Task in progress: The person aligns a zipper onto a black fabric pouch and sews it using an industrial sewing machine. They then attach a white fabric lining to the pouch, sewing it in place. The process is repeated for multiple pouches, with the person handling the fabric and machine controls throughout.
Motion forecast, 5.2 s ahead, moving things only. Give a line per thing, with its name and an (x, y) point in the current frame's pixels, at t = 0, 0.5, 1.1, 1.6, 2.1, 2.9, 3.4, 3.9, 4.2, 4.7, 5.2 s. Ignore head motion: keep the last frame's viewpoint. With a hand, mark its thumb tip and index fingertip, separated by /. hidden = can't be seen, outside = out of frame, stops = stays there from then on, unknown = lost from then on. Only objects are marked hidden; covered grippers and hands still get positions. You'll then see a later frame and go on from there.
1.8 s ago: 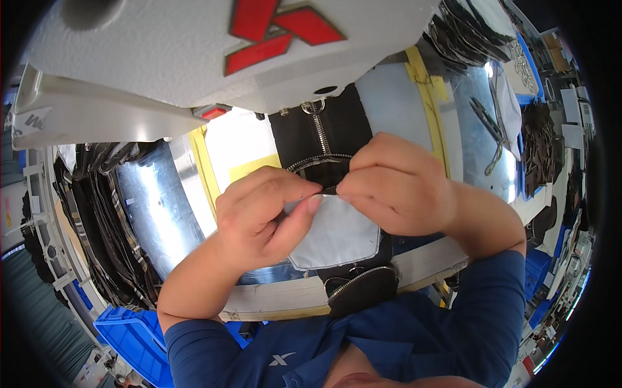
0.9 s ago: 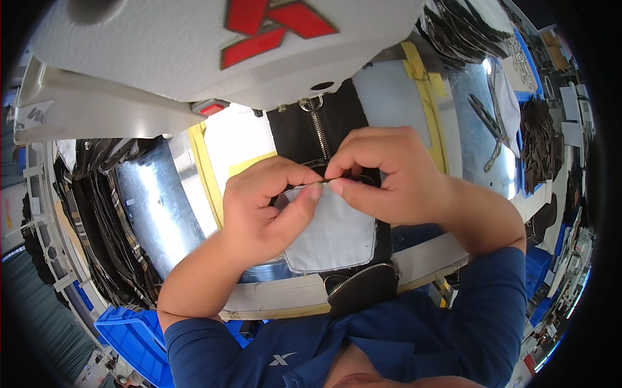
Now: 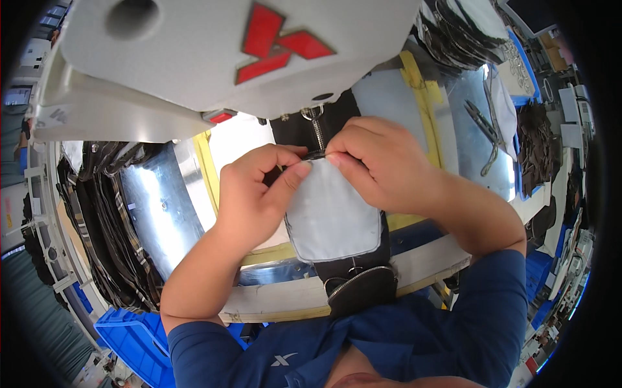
black zippered pouch panel with rounded end: (337, 201) (340, 223) (335, 217) (332, 218) (342, 218) (343, 213) (341, 213) (348, 216) (348, 216) (338, 221) (338, 221)
white-lined pouch end piece: (332, 210) (325, 159) (316, 153) (311, 154) (325, 152) (328, 150) (328, 152) (340, 154) (342, 154) (325, 150) (325, 151)
left hand: (302, 168)/(294, 166) (273, 116)/(268, 104) (266, 117)/(263, 103) (266, 116)/(259, 99) (273, 118)/(269, 103) (281, 117)/(274, 106) (269, 124)/(262, 109) (334, 215)/(313, 178) (340, 197)/(335, 147) (324, 200)/(319, 153) (322, 201)/(317, 155)
right hand: (334, 160)/(340, 156) (321, 101)/(331, 99) (317, 98)/(324, 98) (323, 102)/(321, 97) (329, 93)/(338, 92) (330, 92)/(341, 90) (326, 91)/(337, 90) (336, 90)/(343, 89) (338, 89)/(344, 89) (326, 99)/(315, 84) (326, 102)/(314, 85)

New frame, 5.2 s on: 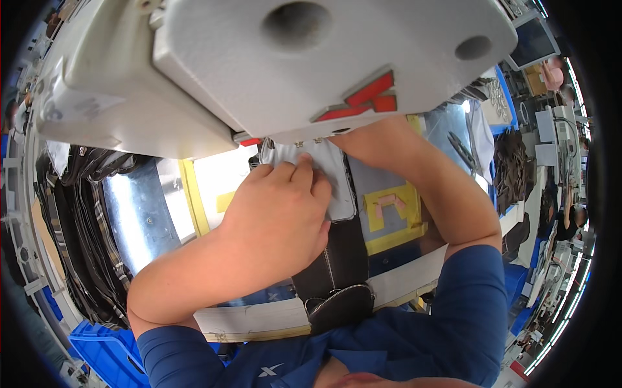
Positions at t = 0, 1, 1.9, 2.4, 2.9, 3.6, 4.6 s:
black zippered pouch panel with rounded end: (332, 242) (334, 242) (353, 235) (357, 260) (559, 275) (525, 284) hidden
white-lined pouch end piece: (321, 176) (323, 174) (344, 172) (383, 192) hidden hidden hidden
left hand: (315, 223)/(313, 180) (321, 228)/(326, 180) (307, 216)/(318, 199) (321, 216)/(323, 210) (308, 172)/(311, 152) (290, 153)/(288, 134) (77, 219)/(60, 220)
right hand: (324, 128)/(313, 111) (339, 113)/(336, 109) (355, 124)/(357, 121) (394, 190)/(396, 162) unknown

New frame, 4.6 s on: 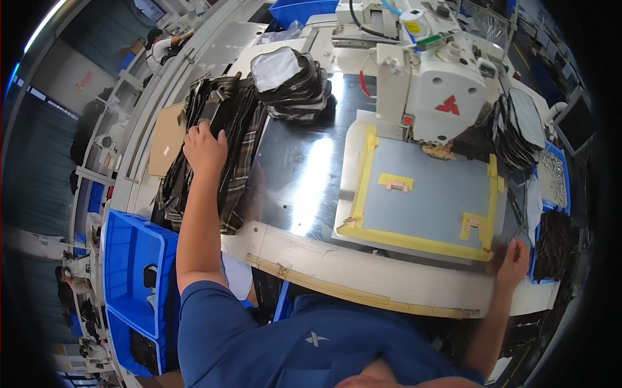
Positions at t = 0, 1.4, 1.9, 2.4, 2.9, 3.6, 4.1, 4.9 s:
black zipper panel with plaid lining: (219, 145) (420, 256) (432, 216) (437, 213) (437, 219) (437, 217) (432, 211) (423, 225)
left hand: (220, 134)/(206, 125) (388, 262)/(398, 244) (432, 196)/(443, 180) (431, 223)/(435, 210) (417, 226)/(429, 208) (404, 244)/(421, 241) (407, 228)/(419, 231) (413, 244)/(419, 249)
right hand: (514, 243)/(514, 242) (467, 257)/(463, 228) (437, 227)/(431, 203) (468, 202)/(455, 169) (439, 221)/(436, 196) (436, 219)/(440, 190) (441, 213)/(461, 156) (443, 240)/(444, 228)

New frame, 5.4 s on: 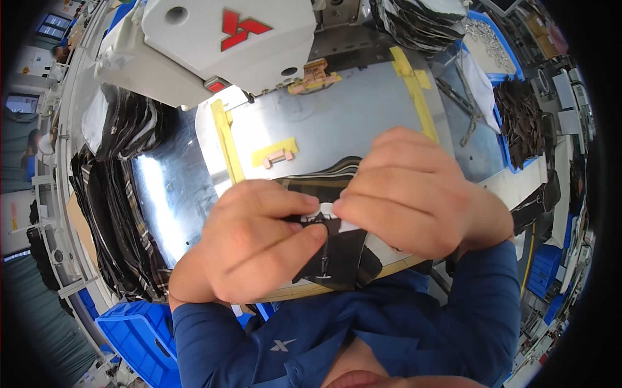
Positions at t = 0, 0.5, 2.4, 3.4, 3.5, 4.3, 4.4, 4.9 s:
black zipper panel with plaid lining: (328, 228) (314, 219) (327, 203) (346, 173) (344, 174) (337, 165) (336, 166) (333, 159)
left hand: (318, 240)/(315, 227) (306, 251)/(305, 237) (319, 149)/(308, 133) (345, 175)/(322, 108) (345, 176)/(323, 107) (336, 178)/(316, 107) stops
right hand: (359, 226)/(347, 205) (362, 239)/(356, 234) (332, 132)/(340, 131) (335, 97)/(352, 99) (336, 97)/(353, 100) (481, 236)/(411, 224) (476, 244)/(408, 229) (360, 185)/(347, 152)

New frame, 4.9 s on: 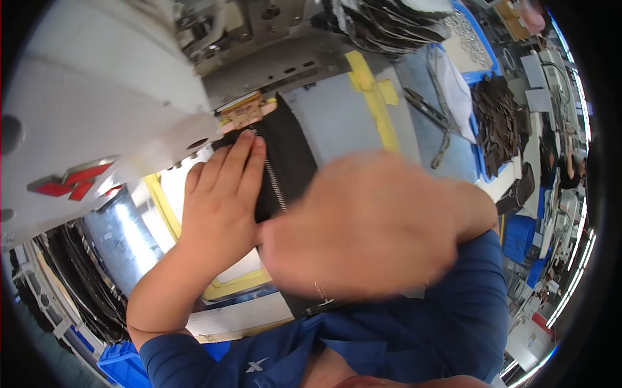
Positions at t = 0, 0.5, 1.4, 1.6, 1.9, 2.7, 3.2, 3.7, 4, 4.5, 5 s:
black zipper panel with plaid lining: (281, 202) (293, 218) (295, 220) (294, 220) (288, 218) (290, 216) (290, 216) (292, 219) (292, 217) (298, 222) (297, 217)
small dark fabric tab: hidden hidden hidden hidden hidden hidden (483, 80) (484, 82) (451, 88) (330, 89) hidden
left hand: (283, 216)/(254, 142) (294, 220)/(261, 143) (295, 216)/(261, 145) (293, 216)/(260, 146) (289, 216)/(258, 143) (287, 209)/(259, 140) (282, 206)/(257, 140) (284, 207)/(257, 140) (286, 207)/(258, 139) (293, 209)/(265, 142) (300, 225)/(281, 174)
right hand: (309, 274)/(288, 244) (282, 189)/(270, 144) (287, 186)/(273, 140) (288, 188)/(272, 142) (289, 186)/(279, 146) (462, 49)/(465, 49) (485, 87)/(489, 77) (489, 85)/(492, 79) (455, 86)/(454, 87) (331, 80)/(336, 80) (290, 147)/(280, 132)

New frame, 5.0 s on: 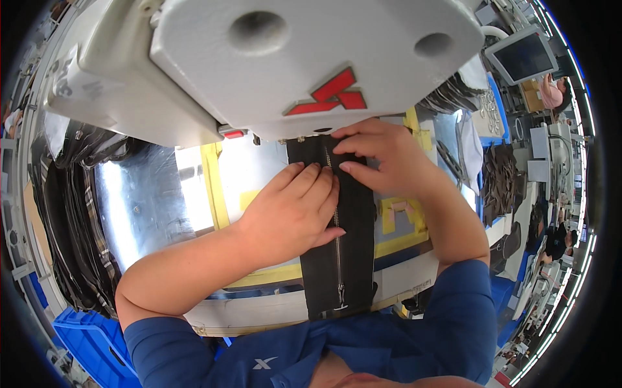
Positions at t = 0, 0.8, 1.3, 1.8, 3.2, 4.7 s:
black zipper panel with plaid lining: (337, 223) (337, 224) (333, 223) (317, 223) (310, 223) (338, 227)
left hand: (335, 232)/(333, 182) (330, 221)/(324, 166) (319, 214)/(313, 155) (314, 207)/(298, 154) (303, 213)/(292, 150) (328, 217)/(332, 160)
right hand: (347, 162)/(341, 147) (337, 162)/(332, 150) (335, 167)/(331, 157) (328, 159)/(317, 148) (315, 170)/(308, 154) (346, 153)/(338, 150)

